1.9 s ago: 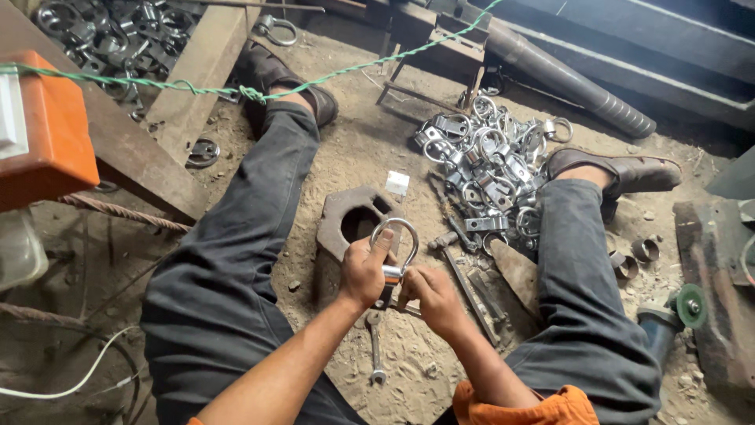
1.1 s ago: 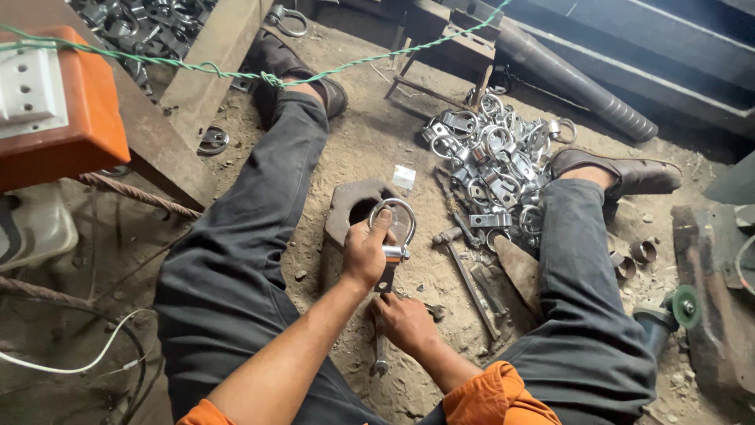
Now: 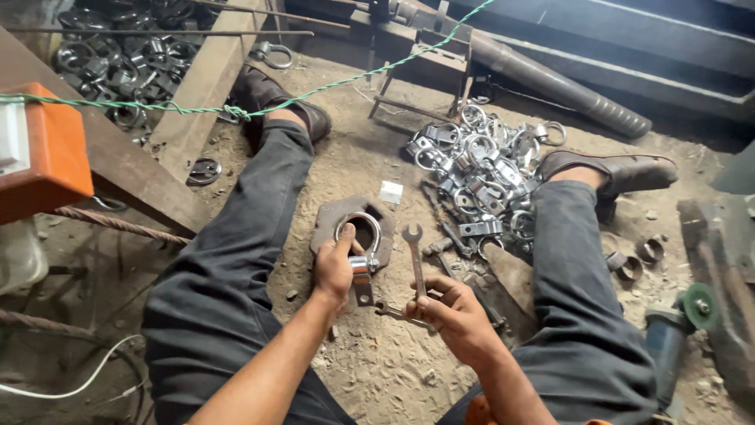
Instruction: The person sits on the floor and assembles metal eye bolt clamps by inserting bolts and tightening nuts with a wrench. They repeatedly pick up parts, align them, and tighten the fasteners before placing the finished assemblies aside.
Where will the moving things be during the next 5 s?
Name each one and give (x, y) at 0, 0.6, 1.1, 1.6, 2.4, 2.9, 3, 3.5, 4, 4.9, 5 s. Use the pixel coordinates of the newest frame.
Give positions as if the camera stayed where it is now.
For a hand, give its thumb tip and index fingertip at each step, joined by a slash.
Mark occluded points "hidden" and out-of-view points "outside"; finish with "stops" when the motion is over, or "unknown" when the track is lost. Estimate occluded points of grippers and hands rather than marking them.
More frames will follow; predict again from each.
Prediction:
chrome ring clamp with bolt: (360, 255) (364, 256) (368, 259) (381, 277) (385, 289) (369, 256) (369, 252) (355, 249) (386, 285) (368, 263) (367, 263)
open-ended steel wrench: (418, 274) (449, 269) (400, 305) (413, 292) (413, 302) (381, 310) (383, 306) (415, 291) (415, 297) (388, 306) (388, 306)
left hand: (347, 225)/(359, 251) (349, 226)/(358, 246) (352, 230)/(360, 248) (381, 243)/(379, 265) (389, 256)/(387, 281) (356, 233)/(364, 256) (354, 234)/(365, 256) (336, 230)/(355, 240) (392, 251)/(388, 272) (350, 234)/(369, 263) (350, 233)/(369, 263)
right hand: (419, 300)/(413, 289) (440, 276)/(432, 266) (414, 305)/(402, 283) (422, 301)/(415, 289) (422, 306)/(419, 311) (394, 310)/(385, 329) (397, 304)/(388, 328) (424, 291)/(427, 320) (417, 302)/(435, 317) (400, 303)/(399, 334) (400, 303)/(398, 333)

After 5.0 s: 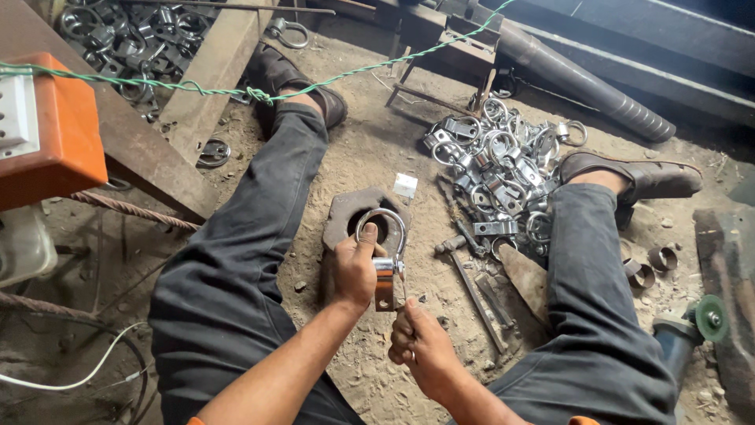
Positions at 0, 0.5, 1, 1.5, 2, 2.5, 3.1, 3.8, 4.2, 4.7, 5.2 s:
chrome ring clamp with bolt: (383, 256) (383, 251) (382, 251) (399, 256) (374, 243) (393, 269) (388, 247) (394, 264) (383, 249) (382, 252) (384, 255)
open-ended steel wrench: (406, 302) (407, 293) (402, 295) (408, 306) (425, 286) (424, 293) (412, 297) (422, 289) (401, 299) (421, 280) (411, 288)
left hand: (367, 225)/(385, 256) (358, 217)/(373, 250) (354, 221)/(375, 256) (385, 247)/(387, 265) (349, 214)/(366, 250) (379, 233)/(383, 252) (359, 225)/(380, 258) (376, 230)/(378, 253) (351, 231)/(376, 259) (351, 220)/(373, 254) (355, 223)/(378, 256)
right hand: (414, 298)/(411, 329) (416, 297)/(422, 327) (410, 298)/(416, 329) (413, 306)/(412, 339) (432, 293)/(435, 323) (425, 300)/(436, 319) (421, 300)/(416, 331) (423, 294)/(437, 314) (409, 303)/(409, 333) (426, 289)/(431, 315) (415, 294)/(420, 322)

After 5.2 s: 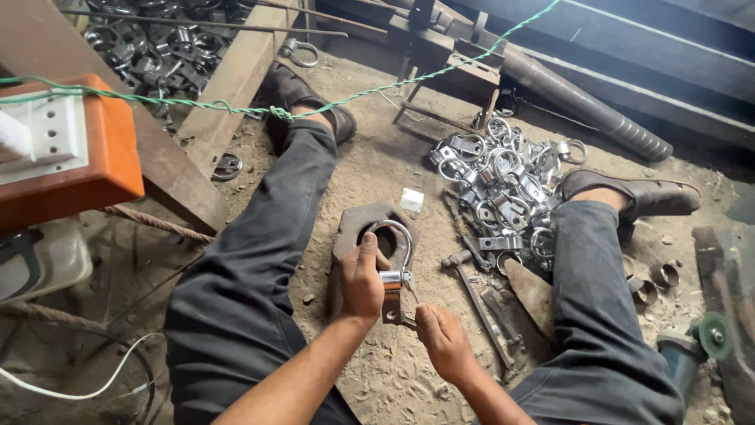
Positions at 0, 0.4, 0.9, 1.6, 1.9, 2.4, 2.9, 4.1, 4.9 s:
open-ended steel wrench: (416, 300) (413, 301) (411, 301) (424, 296) (425, 296) (415, 303) (406, 300) (435, 297) (477, 287)
left hand: (363, 235)/(385, 268) (366, 237)/(386, 265) (370, 228)/(383, 264) (368, 228)/(409, 231) (362, 238)/(419, 228) (336, 233)/(409, 240) (390, 246)/(400, 238) (358, 223)/(411, 235) (381, 240)/(429, 253)
right hand: (421, 306)/(425, 334) (418, 309)/(419, 334) (418, 310)/(421, 339) (431, 305)/(438, 333) (433, 305)/(440, 335) (423, 313)/(432, 339) (413, 312)/(411, 341) (407, 313)/(415, 291) (463, 294)/(459, 295)

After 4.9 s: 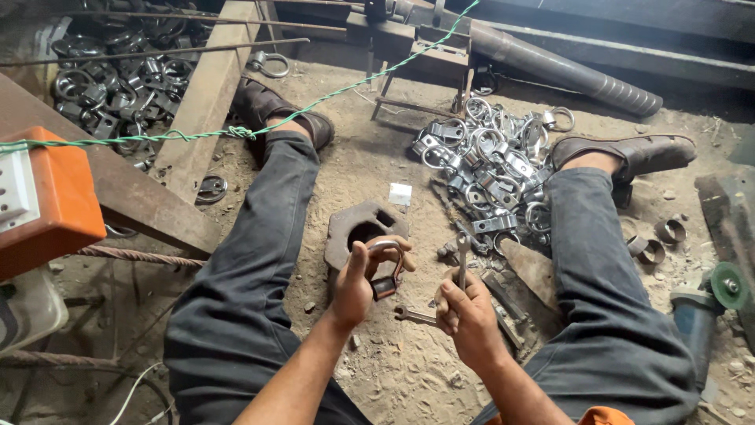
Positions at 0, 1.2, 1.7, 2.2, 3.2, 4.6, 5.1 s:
chrome ring clamp with bolt: (383, 269) (388, 272) (352, 263) (385, 266) (477, 274) (486, 266) (449, 268)
open-ended steel wrench: (461, 274) (437, 288) hidden hidden (501, 311) (522, 272) (478, 272)
dark open-ended wrench: (420, 318) hidden hidden hidden (422, 335) (410, 314) (408, 325)
left hand: (352, 243)/(406, 248) (349, 228)/(398, 232) (359, 253)/(366, 251) (372, 260)/(376, 249) (407, 331)/(411, 329) (405, 314)/(412, 308) (401, 289)/(424, 284)
right hand: (448, 283)/(445, 284) (404, 314)/(419, 308) (388, 298)/(388, 300) (411, 306)/(415, 288) (506, 275)/(491, 277) (501, 272)/(497, 274) (463, 271)/(459, 265)

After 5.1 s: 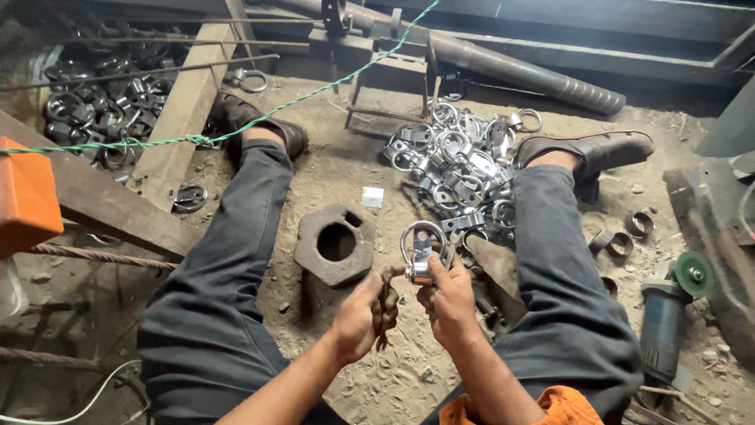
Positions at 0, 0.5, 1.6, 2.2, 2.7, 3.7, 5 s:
chrome ring clamp with bolt: (422, 254) (398, 279) (416, 253) (412, 255) (364, 271) (345, 256) (355, 255)
open-ended steel wrench: (449, 256) hidden (443, 255) (437, 255) (389, 274) (371, 293) (386, 289)
dark open-ended wrench: (383, 307) (336, 270) (385, 286) (384, 286) (361, 315) (352, 313) (355, 310)
left hand: (378, 276)/(400, 271) (314, 244)/(330, 275) (391, 281)/(403, 273) (385, 278)/(397, 264) (351, 261)/(373, 271) (327, 247)/(351, 265) (336, 241)/(361, 260)
right hand: (434, 256)/(431, 251) (408, 279)/(407, 275) (427, 262)/(425, 258) (413, 265)/(415, 248) (370, 287)/(371, 265) (373, 299)/(379, 321) (384, 292)/(397, 302)

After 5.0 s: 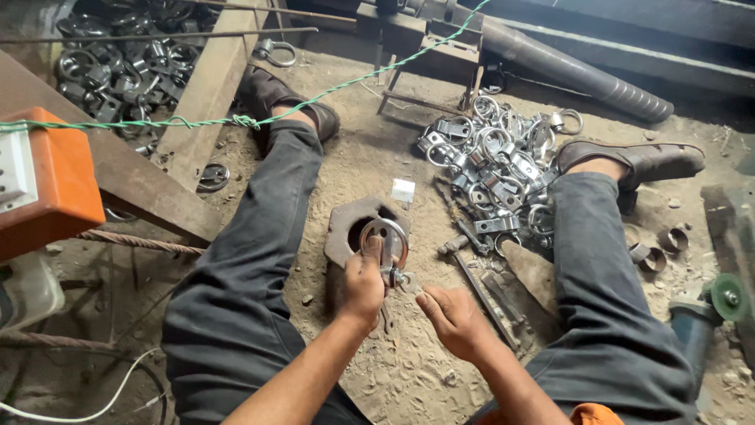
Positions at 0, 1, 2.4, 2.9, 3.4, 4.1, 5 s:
chrome ring clamp with bolt: (387, 254) (388, 254) (393, 258) (389, 254) (395, 257) (423, 276) (451, 279)
open-ended steel wrench: (419, 293) (406, 297) (422, 294) (406, 296) (408, 330) (472, 273) (492, 261)
dark open-ended wrench: (385, 312) hidden (393, 326) hidden hidden hidden hidden
left hand: (369, 238)/(391, 260) (368, 245)/(392, 266) (379, 243)/(399, 266) (370, 245)/(390, 265) (380, 248)/(391, 256) (420, 261)/(422, 274) (457, 324)/(451, 269)
right hand: (418, 296)/(428, 307) (414, 300)/(414, 325) (419, 299)/(433, 310) (412, 299)/(411, 327) (416, 308)/(407, 338) (443, 276)/(447, 275) (480, 267)/(469, 266)

